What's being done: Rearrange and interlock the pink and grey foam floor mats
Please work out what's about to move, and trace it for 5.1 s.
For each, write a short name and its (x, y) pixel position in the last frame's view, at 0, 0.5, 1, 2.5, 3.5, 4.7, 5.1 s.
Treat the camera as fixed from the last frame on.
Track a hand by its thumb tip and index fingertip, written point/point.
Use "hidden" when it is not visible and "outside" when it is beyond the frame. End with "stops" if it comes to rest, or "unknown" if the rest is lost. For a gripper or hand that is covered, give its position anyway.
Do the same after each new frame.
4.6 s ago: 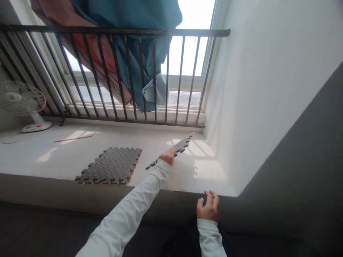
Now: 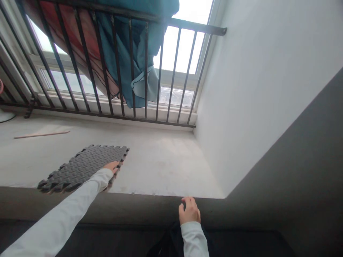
grey foam mat: hidden hidden (101, 167) (193, 174) stops
grey foam mat: hidden hidden hidden (109, 167) (109, 167) (148, 176) (148, 175)

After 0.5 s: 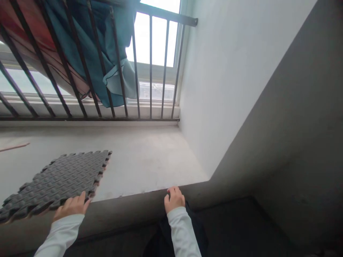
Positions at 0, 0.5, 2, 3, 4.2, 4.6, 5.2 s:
grey foam mat: hidden (75, 178) (179, 166) stops
grey foam mat: hidden hidden (85, 176) (85, 176) (132, 176) stops
right hand: (169, 196)/(167, 192) (169, 197)/(167, 192) (175, 196)/(175, 189) (173, 197)/(173, 189) stops

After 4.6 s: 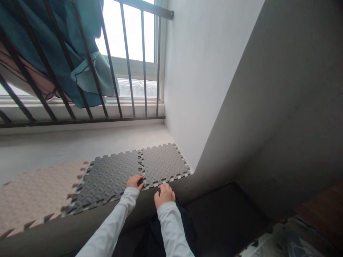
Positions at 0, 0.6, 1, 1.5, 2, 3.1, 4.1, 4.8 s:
grey foam mat: (111, 180) (113, 178) (111, 179) (111, 180) (110, 180) (111, 178) (114, 173) (114, 173)
right hand: (158, 193)/(157, 189) (157, 194)/(156, 189) (159, 194)/(157, 189) (156, 195)/(155, 190) (160, 198)/(159, 192) (159, 196)/(158, 192) (157, 190)/(161, 179) (158, 184)/(158, 177)

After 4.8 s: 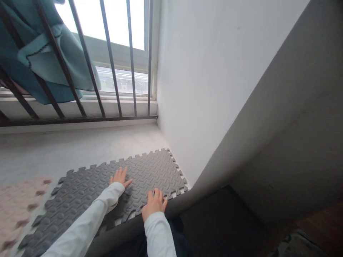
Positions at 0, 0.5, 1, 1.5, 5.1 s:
pink foam mat: (19, 209) (19, 209) (19, 209) outside (127, 194)
left hand: (128, 180)/(124, 169) (61, 236)/(39, 231) (84, 216)/(73, 205) outside (132, 211)/(137, 197)

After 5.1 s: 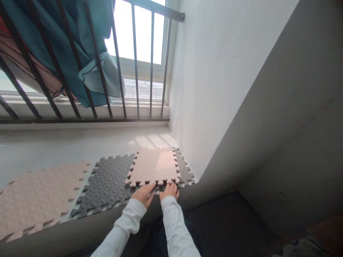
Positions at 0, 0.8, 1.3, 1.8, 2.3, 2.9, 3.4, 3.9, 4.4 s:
pink foam mat: (154, 166) (161, 151) (160, 142) stops
left hand: (149, 193)/(152, 183) (145, 168)/(142, 167) (149, 153)/(146, 153) (154, 157)/(155, 153) (156, 156)/(154, 152) (159, 156)/(157, 151) (165, 154)/(161, 150) (172, 154)/(168, 149) (176, 154)/(172, 149)

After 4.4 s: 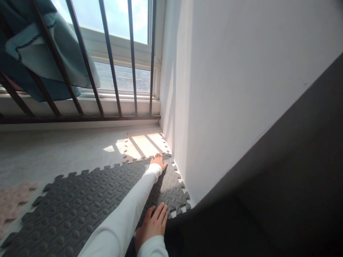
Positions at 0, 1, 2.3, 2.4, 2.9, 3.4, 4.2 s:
left hand: (167, 163)/(162, 155) (143, 167)/(134, 159) (144, 165)/(141, 159) (146, 165)/(144, 159) (154, 162)/(152, 157) (167, 161)/(164, 154) (24, 246)/(12, 231)
right hand: (144, 221)/(153, 208) (141, 226)/(154, 208) (141, 225)/(153, 208) (141, 225)/(154, 208) (144, 219)/(153, 209) (149, 213)/(151, 209) (149, 218)/(152, 208)

